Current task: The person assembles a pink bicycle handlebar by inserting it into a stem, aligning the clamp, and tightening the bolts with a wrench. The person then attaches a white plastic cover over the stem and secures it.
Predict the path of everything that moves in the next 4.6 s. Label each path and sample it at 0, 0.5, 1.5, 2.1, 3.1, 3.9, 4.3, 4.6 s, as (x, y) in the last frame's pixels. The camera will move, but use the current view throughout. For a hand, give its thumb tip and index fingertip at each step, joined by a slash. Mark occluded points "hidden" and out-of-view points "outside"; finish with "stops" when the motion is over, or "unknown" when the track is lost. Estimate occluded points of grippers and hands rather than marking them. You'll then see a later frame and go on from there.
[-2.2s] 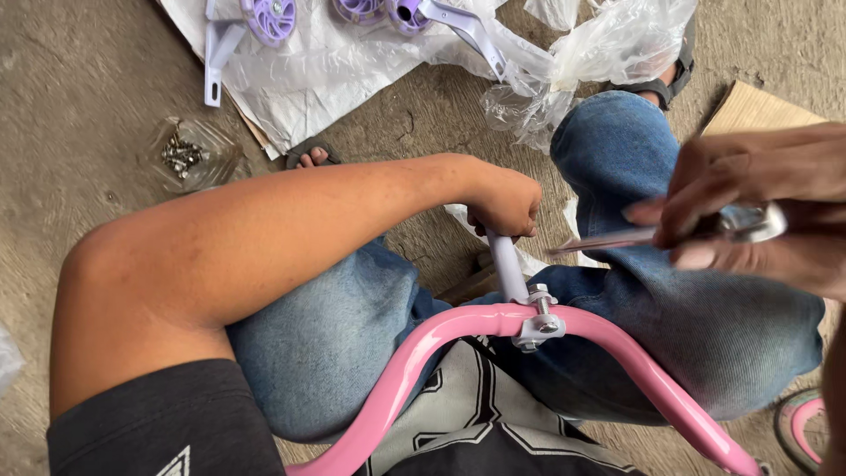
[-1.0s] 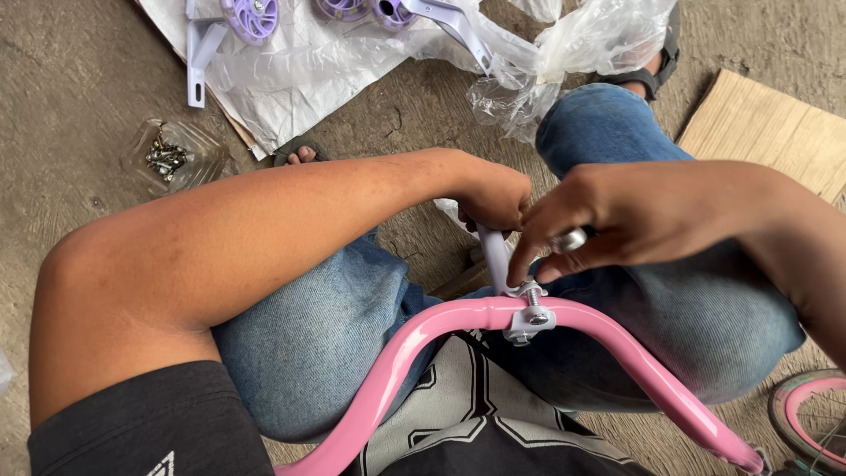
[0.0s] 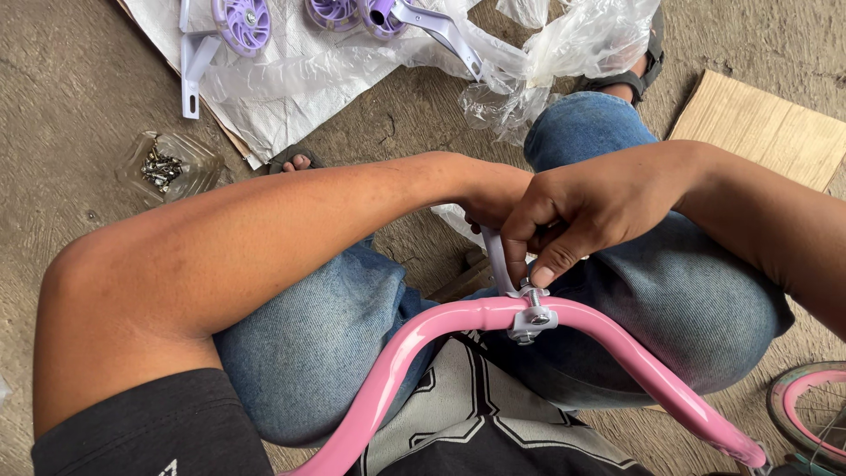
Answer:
pink handlebar with lilac stem: (502, 313) (499, 312) (486, 320) (489, 329) (482, 334) (488, 340) (487, 335) (484, 332)
left hand: (544, 249)/(537, 248) (539, 251)/(528, 253) (511, 251)/(510, 246) (508, 235)/(497, 241) (503, 247)/(500, 247) (507, 261)/(498, 254) stops
right hand: (537, 294)/(526, 299) (535, 290)/(519, 297) (509, 297)/(522, 303) (493, 304)/(522, 313) (492, 309)/(528, 314) (501, 309)/(523, 315) (499, 306)/(525, 314) (494, 308)/(517, 313)

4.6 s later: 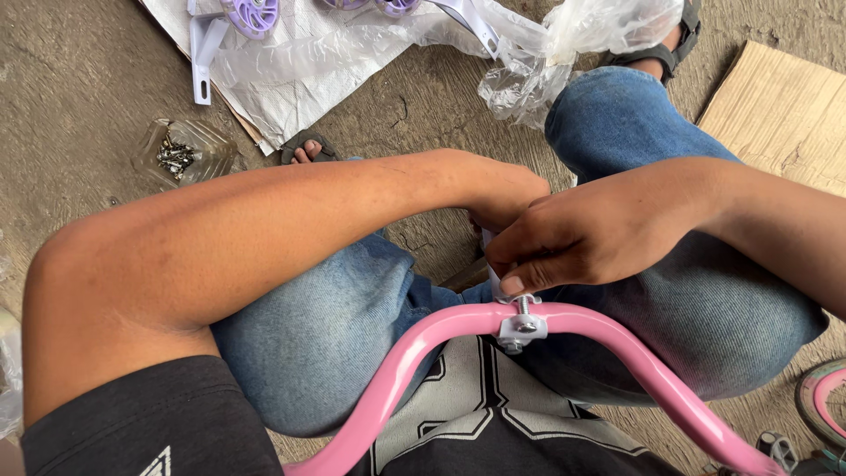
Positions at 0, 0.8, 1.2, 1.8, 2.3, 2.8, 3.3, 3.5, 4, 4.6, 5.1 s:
pink handlebar with lilac stem: (497, 319) (506, 313) (510, 314) (513, 310) (521, 311) (520, 311) (527, 311) (527, 310) (529, 307) (526, 311) (519, 312)
silver combination wrench: hidden hidden hidden (690, 167) (716, 200) (651, 268) (677, 278) (667, 283) (626, 256) (523, 222) (688, 260)
left hand: (519, 246)/(515, 233) (527, 219)/(521, 219) (532, 217)/(522, 218) (540, 216)/(516, 214) (543, 214)/(511, 214) (542, 214)/(510, 215) (544, 212)/(516, 211) (544, 211)/(515, 210) (546, 206)/(522, 207) (549, 217)/(522, 216) (539, 219)/(507, 221)
right hand: (505, 296)/(530, 300) (500, 298)/(506, 301) (529, 229)/(529, 226) (674, 116)/(655, 105) (739, 223)/(722, 212) (682, 289)/(662, 258) (718, 290)/(692, 255) (717, 309)/(687, 270) (673, 292)/(641, 259) (525, 267)/(511, 235) (683, 275)/(657, 256)

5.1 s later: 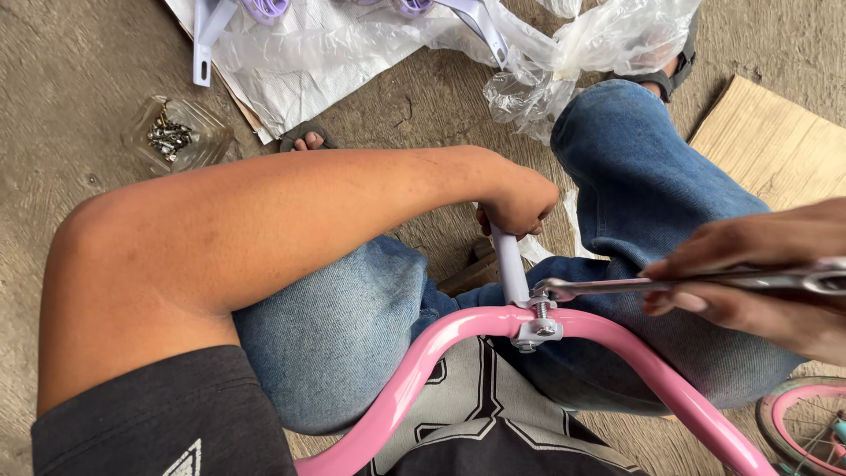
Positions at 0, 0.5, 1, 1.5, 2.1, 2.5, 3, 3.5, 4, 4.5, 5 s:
silver combination wrench: (687, 282) (619, 235) (505, 229) (678, 273) (533, 237) (458, 240) (682, 247) (538, 226) (467, 238) (634, 210) (582, 265)
left hand: (538, 231)/(506, 231) (536, 228)/(510, 228) (544, 236)/(523, 235) (535, 235)/(505, 235) (549, 241)/(541, 235) (553, 239)/(537, 236) (538, 233)/(507, 234) (555, 242)/(545, 236) (553, 236)/(538, 233) (553, 219)/(523, 222) (544, 218)/(523, 220)
right hand: (683, 295)/(658, 276) (603, 272)/(588, 255) (511, 276)/(504, 252) (675, 283)/(655, 269) (533, 275)/(523, 262) (468, 273)/(476, 252) (680, 266)/(637, 245) (552, 259)/(538, 249) (490, 260)/(478, 250) (639, 230)/(612, 229) (583, 302)/(563, 286)

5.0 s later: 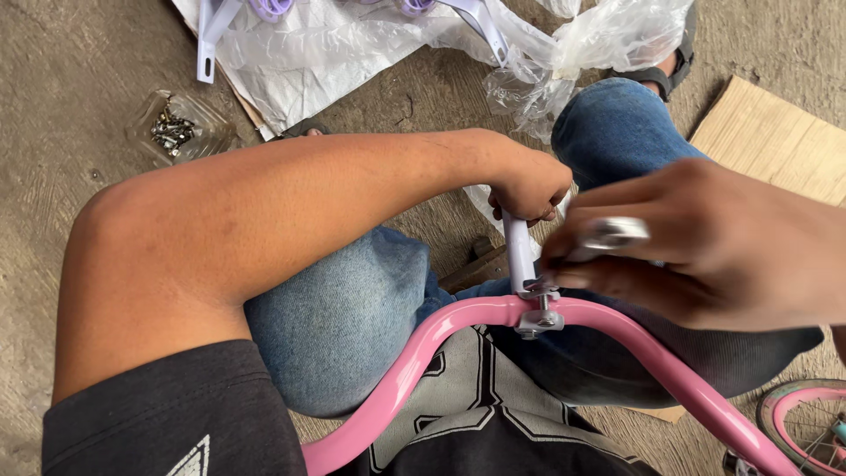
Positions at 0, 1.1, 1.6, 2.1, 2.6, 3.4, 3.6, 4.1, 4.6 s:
pink handlebar with lilac stem: (516, 311) (523, 316) (525, 317) (527, 316) (519, 317) (516, 322) (514, 314) (512, 301) (553, 290)
silver combination wrench: (584, 257) (681, 249) (685, 270) (691, 292) (619, 259) (586, 218) (770, 267) (686, 269) (696, 308)
left hand: (545, 216)/(524, 219) (554, 220)/(522, 222) (554, 216)/(524, 218) (556, 213)/(527, 215) (551, 223)/(523, 222) (569, 226)/(560, 221) (559, 199)/(539, 199) (562, 195)/(535, 189) (582, 307)/(555, 279)
right hand: (586, 293)/(566, 277) (687, 264)/(652, 246) (701, 281)/(657, 256) (707, 309)/(662, 278) (558, 281)/(552, 237) (546, 247)/(552, 213) (651, 223)/(638, 174) (583, 333)/(591, 298) (646, 330)/(634, 289)

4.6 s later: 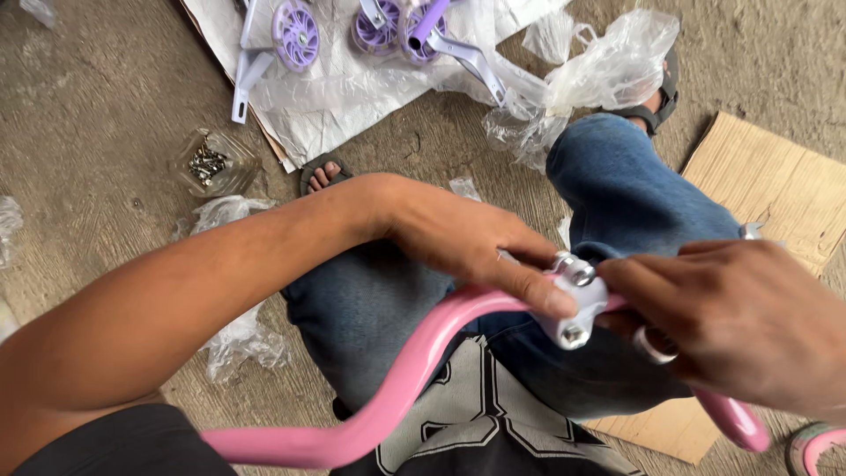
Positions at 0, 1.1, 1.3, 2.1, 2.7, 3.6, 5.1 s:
pink handlebar with lilac stem: (545, 299) (509, 261) (502, 266) (508, 274) (515, 278) (526, 283) (535, 280)
silver combination wrench: (681, 315) (617, 288) (604, 292) (607, 300) (676, 203) (682, 266) (660, 263)
left hand: (561, 302)/(548, 290) (564, 201)/(519, 194) (550, 211)/(508, 208) (544, 229)/(511, 221) (551, 229)/(517, 225) (558, 230)/(523, 229) (562, 234)/(536, 229)
right hand: (636, 338)/(622, 299) (580, 300)/(565, 269) (576, 302)/(577, 279) (575, 312)/(572, 281) (668, 220)/(651, 208) (705, 289)/(679, 244) (708, 295)/(644, 236)

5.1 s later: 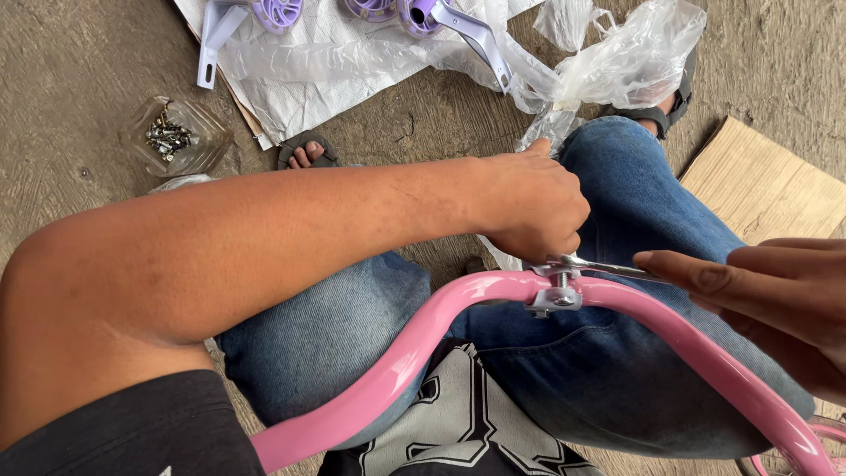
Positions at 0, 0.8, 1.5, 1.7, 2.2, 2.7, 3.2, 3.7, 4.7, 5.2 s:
pink handlebar with lilac stem: (531, 287) (522, 294) (514, 289) (520, 285) (522, 281) (521, 282) (526, 281) (531, 305) (543, 276) (560, 238)
silver combination wrench: (661, 278) (668, 276) (757, 159) (755, 264) (703, 231) (675, 257) (660, 261) (656, 277) (681, 256) (684, 241)
left hand: (564, 242)/(536, 232) (549, 249)/(524, 241) (546, 252)/(514, 240) (549, 248)/(520, 238) (553, 245)/(523, 234) (553, 245)/(524, 238) (563, 250)/(526, 240) (570, 263)/(537, 251) (582, 253)/(551, 225) (586, 216)/(566, 190)
right hand: (705, 314)/(648, 249) (639, 291)/(632, 277) (736, 146)/(726, 135) (766, 222)/(748, 206) (763, 240)/(720, 218) (729, 271)/(686, 239) (696, 286)/(657, 247) (702, 302)/(658, 265) (719, 282)/(682, 236) (720, 286)/(706, 234)

